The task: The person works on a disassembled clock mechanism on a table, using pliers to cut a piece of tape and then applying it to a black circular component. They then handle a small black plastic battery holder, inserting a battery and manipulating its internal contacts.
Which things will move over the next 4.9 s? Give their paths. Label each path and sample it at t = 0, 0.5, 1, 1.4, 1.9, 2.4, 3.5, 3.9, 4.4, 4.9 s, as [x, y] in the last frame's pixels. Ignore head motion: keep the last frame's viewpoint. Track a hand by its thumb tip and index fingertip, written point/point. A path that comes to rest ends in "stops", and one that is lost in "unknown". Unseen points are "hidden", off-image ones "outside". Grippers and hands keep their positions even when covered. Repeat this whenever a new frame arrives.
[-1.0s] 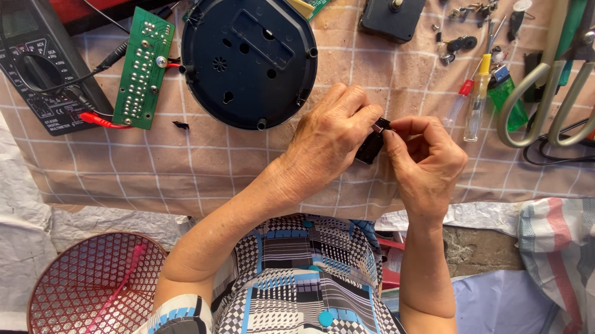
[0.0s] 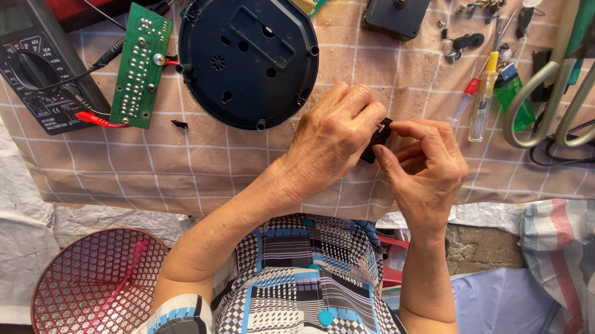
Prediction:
small black plastic battery holder with copper coil: [375, 140] [372, 137] [373, 132] [368, 133] [362, 125] [366, 130] [380, 118] stops
left hand: [369, 124]/[377, 119] [362, 122]/[381, 107] [354, 138]/[359, 113] [367, 159]/[346, 128] [354, 149]/[341, 108] [348, 144]/[349, 108] [349, 135]/[356, 93] [351, 136]/[364, 93] [365, 135]/[371, 99] [363, 135]/[366, 101]
right hand: [375, 148]/[394, 127] [375, 145]/[393, 127] [425, 140]/[431, 132] [403, 134]/[397, 113] [390, 131]/[389, 116] [377, 149]/[360, 136] [566, 153]/[579, 145] [571, 142]/outside [535, 81]/[548, 70] [519, 44]/[525, 44]

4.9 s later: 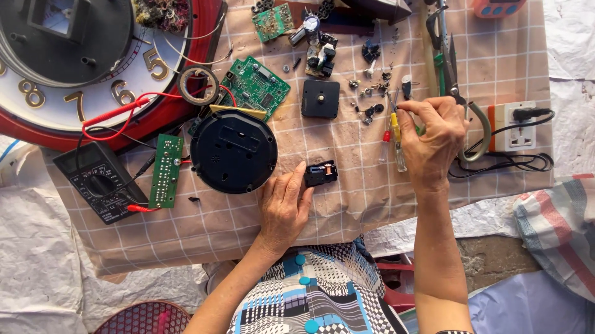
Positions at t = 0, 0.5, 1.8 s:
small black plastic battery holder with copper coil: [321, 173] [321, 173] [309, 174]
right hand: [398, 106]/[400, 106] [382, 105]/[384, 102] [311, 167]/[314, 169]

